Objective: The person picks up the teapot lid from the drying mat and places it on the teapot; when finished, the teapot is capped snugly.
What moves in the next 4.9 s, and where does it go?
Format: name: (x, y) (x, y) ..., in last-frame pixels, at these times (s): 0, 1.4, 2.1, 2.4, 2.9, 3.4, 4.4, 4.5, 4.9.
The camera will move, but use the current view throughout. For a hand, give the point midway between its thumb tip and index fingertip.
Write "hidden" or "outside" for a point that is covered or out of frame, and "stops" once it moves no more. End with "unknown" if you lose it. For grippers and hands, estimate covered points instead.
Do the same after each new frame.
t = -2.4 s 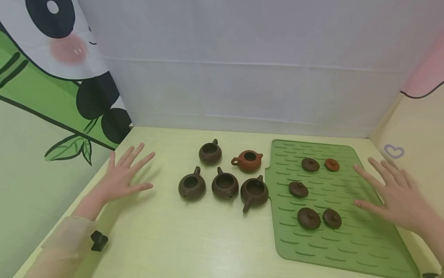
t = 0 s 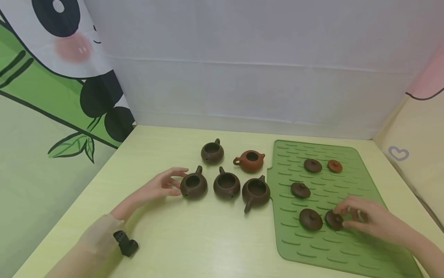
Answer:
dark brown teapot lid: (334, 220) (310, 204) (272, 199) (256, 195) (230, 185) (205, 177) (193, 181) stops
right hand: (332, 219) (307, 203) (267, 197) (251, 193) (227, 182) (202, 176) (188, 179) stops

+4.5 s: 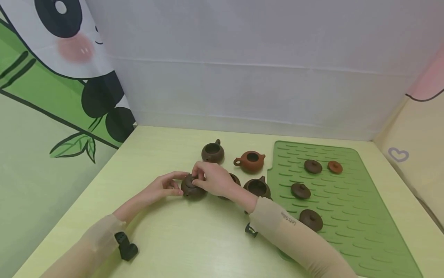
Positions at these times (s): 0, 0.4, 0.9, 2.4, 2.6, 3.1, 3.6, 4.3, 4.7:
right hand: (188, 179) (187, 179) (187, 180) (261, 170) (276, 173) (299, 184) (304, 202) (305, 217) (304, 219)

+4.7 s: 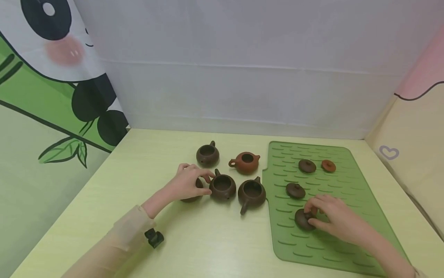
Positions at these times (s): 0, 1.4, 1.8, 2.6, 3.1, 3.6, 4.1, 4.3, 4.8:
large dark brown teapot lid: (305, 219) (300, 210) (279, 202) (242, 182) (225, 179) (223, 181) stops
right hand: (299, 218) (295, 208) (275, 200) (238, 179) (221, 175) (218, 178) stops

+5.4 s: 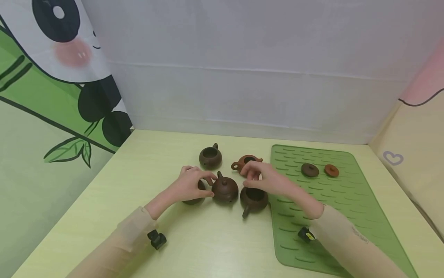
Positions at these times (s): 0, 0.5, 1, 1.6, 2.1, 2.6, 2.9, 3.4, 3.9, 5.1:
dark brown teapot lid: (297, 194) (297, 194) (297, 194) (297, 194) (297, 194) (297, 194) (298, 194) (296, 193) (293, 191) (275, 183)
left hand: (209, 187) (210, 187) (213, 175) (235, 181) (238, 187) stops
right hand: (236, 180) (255, 176) (274, 176) (286, 177) (292, 185) (294, 191) (293, 191) (292, 190) (289, 189) (271, 182)

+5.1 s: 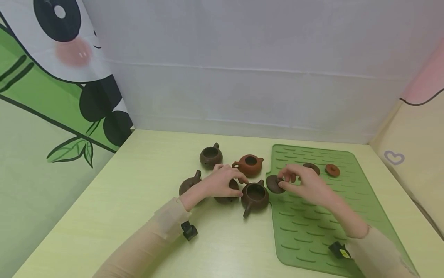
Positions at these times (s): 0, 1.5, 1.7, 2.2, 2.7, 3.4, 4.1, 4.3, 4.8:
dark brown teapot lid: (276, 184) (259, 184) (258, 185) (258, 187) stops
left hand: (239, 190) (241, 186) (242, 186) (242, 186) (242, 186) (234, 165) (203, 140) (199, 142) (197, 149)
right hand: (273, 182) (256, 182) (255, 183) (254, 185) stops

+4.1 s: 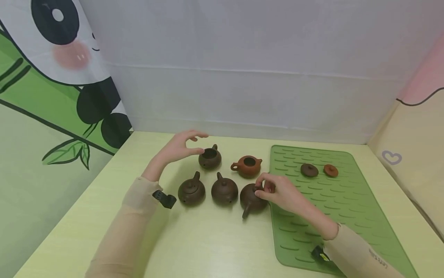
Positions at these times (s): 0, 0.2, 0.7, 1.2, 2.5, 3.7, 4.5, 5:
small dark brown teapot lid: (309, 170) (309, 170) (309, 170) (309, 170) (309, 170) (307, 177) (287, 156) (261, 146)
left hand: (200, 144) (197, 145) (194, 152) (196, 157) stops
right hand: (249, 191) (249, 191) (249, 191) (249, 191) (299, 157) (303, 172) (284, 152) (257, 142)

